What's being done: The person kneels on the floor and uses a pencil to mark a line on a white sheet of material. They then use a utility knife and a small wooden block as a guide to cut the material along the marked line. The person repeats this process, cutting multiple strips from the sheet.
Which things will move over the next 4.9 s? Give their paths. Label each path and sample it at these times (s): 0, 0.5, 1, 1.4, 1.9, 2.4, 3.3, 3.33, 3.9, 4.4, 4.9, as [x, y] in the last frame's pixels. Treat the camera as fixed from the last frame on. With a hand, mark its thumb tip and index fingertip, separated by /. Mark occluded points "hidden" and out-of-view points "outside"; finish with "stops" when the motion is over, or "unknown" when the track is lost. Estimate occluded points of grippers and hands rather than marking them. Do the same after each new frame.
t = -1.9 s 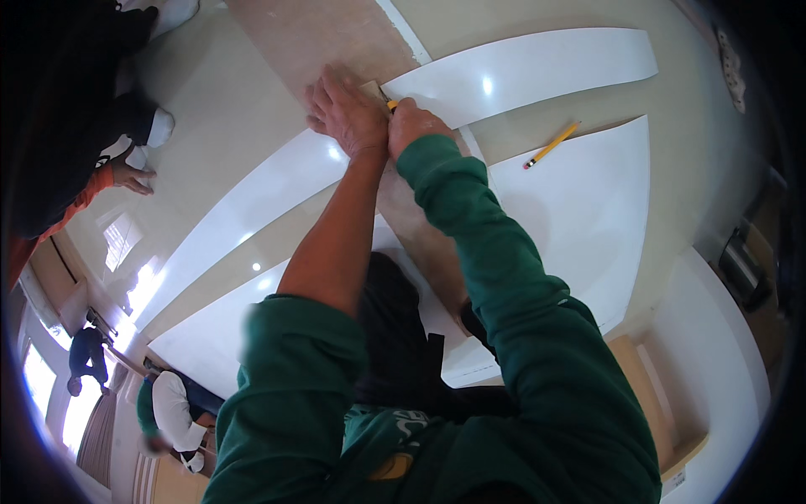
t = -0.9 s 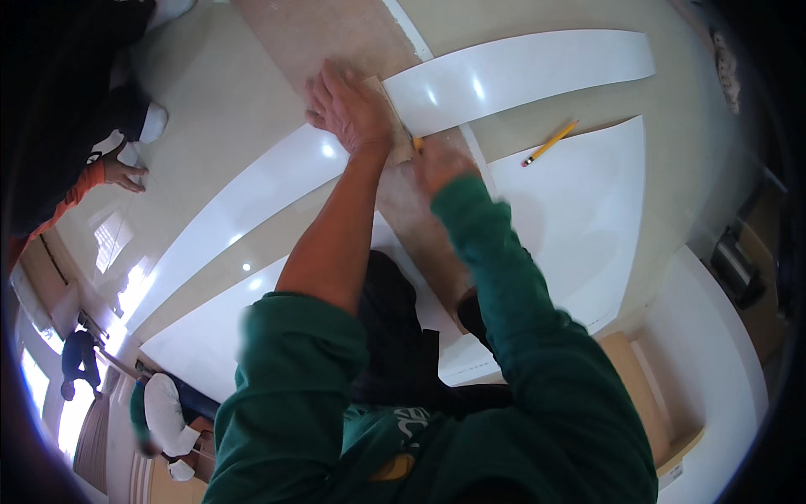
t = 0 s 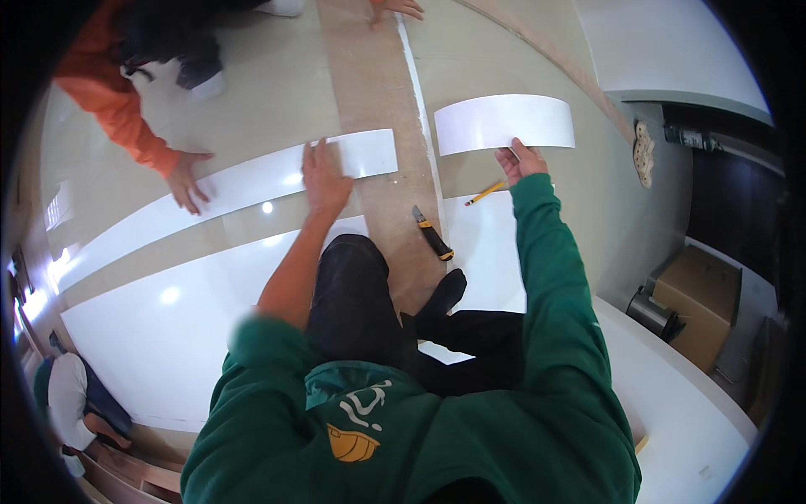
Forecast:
small wooden block: [327, 161] [234, 303] stops
yellow pencil: [485, 193] [485, 193] [485, 193] [485, 193] [485, 193] [504, 191] [268, 109] stops
short white laminate strip: [505, 122] [287, 163] [287, 163] [287, 163] [287, 163] [287, 163] [286, 157] [287, 158] [290, 157] [296, 152] [297, 154]
left hand: [340, 180]/[322, 143] [261, 311]/[244, 298] [272, 263]/[261, 249] [293, 195]/[299, 196] [239, 203]/[249, 205] [266, 196]/[271, 197] [279, 259]/[230, 234] [279, 259]/[230, 233] [271, 244]/[246, 219] [327, 175]/[338, 133] [330, 170]/[339, 136]
right hand: [514, 141]/[511, 140] [323, 284]/[320, 272] [461, 190]/[459, 155] [438, 154]/[445, 143] [412, 158]/[420, 149] [486, 192]/[498, 196] [362, 158]/[367, 146] [371, 157]/[378, 146] [392, 152]/[404, 153] [390, 152]/[399, 155] [393, 147]/[397, 147]

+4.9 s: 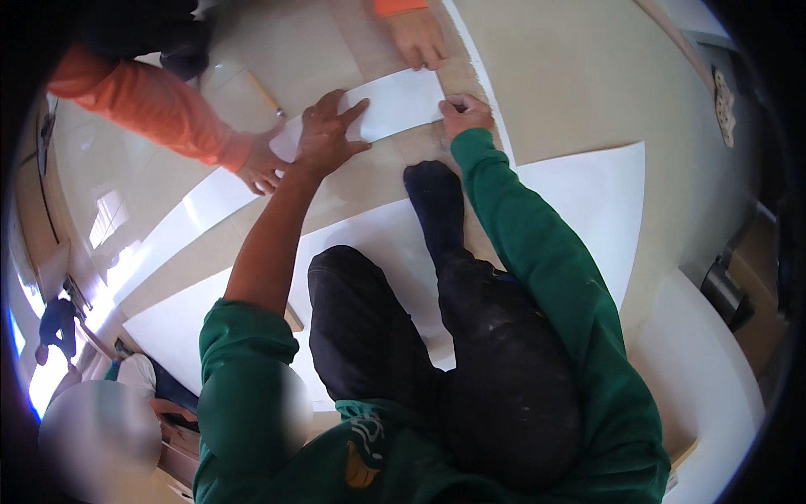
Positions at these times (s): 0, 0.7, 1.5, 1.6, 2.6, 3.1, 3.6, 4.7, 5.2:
short white laminate strip: [321, 132] [307, 143] [303, 147] [306, 142] [301, 146] [301, 145] [301, 143] [281, 132] [166, 241]
left hand: [363, 146]/[365, 102] [374, 146]/[368, 106] [273, 179]/[227, 195] [274, 177]/[227, 194] [276, 176]/[236, 199] [275, 178]/[235, 201] [274, 178]/[233, 202] [301, 165]/[275, 129] [313, 252]/[256, 249]
right hand: [440, 104]/[445, 103] [447, 97]/[461, 100] [455, 93]/[471, 95] [458, 92]/[473, 94] [461, 90]/[475, 93] [461, 90]/[475, 94] [459, 91]/[474, 95] [446, 113]/[455, 76] [400, 135]/[359, 89]

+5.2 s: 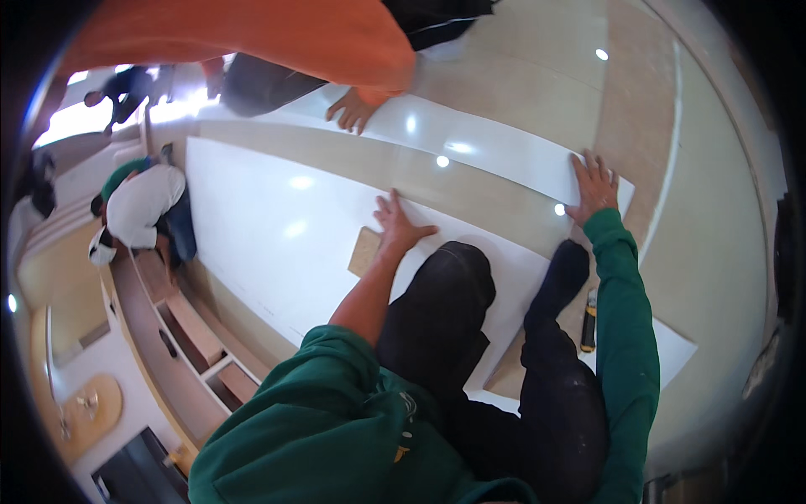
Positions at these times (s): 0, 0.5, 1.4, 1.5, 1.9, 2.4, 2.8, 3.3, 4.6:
right hand: [572, 209]/[575, 154] [613, 222]/[618, 165] [626, 227]/[634, 172] stops

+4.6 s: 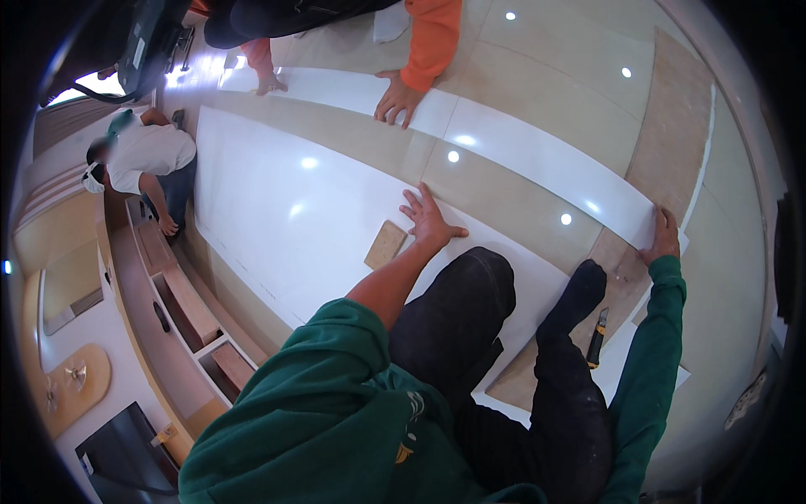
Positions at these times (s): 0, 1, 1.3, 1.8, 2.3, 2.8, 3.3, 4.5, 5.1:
left hand: [465, 236]/[418, 183] [447, 197]/[421, 159] [453, 146]/[436, 125] [458, 157]/[445, 132] [451, 160]/[448, 132] [448, 166]/[449, 132] [450, 167]/[450, 132] [473, 247]/[461, 189] [473, 251]/[461, 190]

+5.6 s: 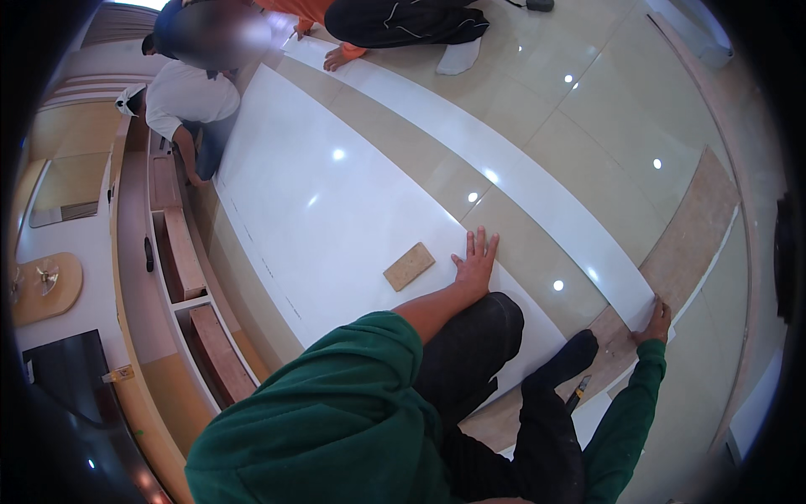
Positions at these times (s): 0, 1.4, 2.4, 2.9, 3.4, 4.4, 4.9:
long white laminate strip: [485, 151] [485, 151] [626, 283] [642, 299] [653, 310] [335, 238] [335, 238]
right hand: [633, 336]/[659, 295] [622, 365]/[644, 356] outside [562, 433]/[579, 432] [544, 409]/[568, 408] [543, 368]/[571, 372] [554, 476]/[562, 473]

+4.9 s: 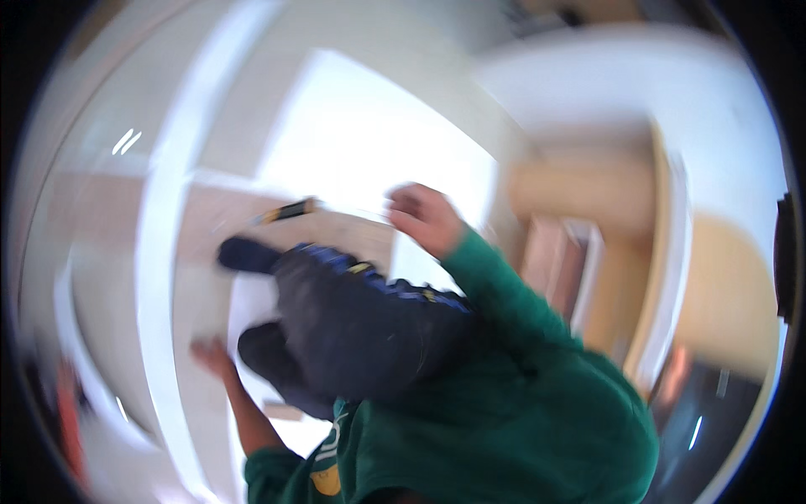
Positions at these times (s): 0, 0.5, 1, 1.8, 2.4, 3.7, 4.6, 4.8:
left hand: [211, 338]/[194, 339] [330, 445]/[327, 453] [491, 375]/[514, 369] [518, 361]/[536, 370] [463, 476]/[471, 489] outside outside outside
right hand: [391, 220]/[391, 204] [329, 442]/[289, 456] [243, 363]/[212, 352] [249, 332]/[225, 317] [260, 373]/[232, 361] [277, 378]/[243, 367] [280, 380]/[245, 371] [283, 395]/[246, 393]

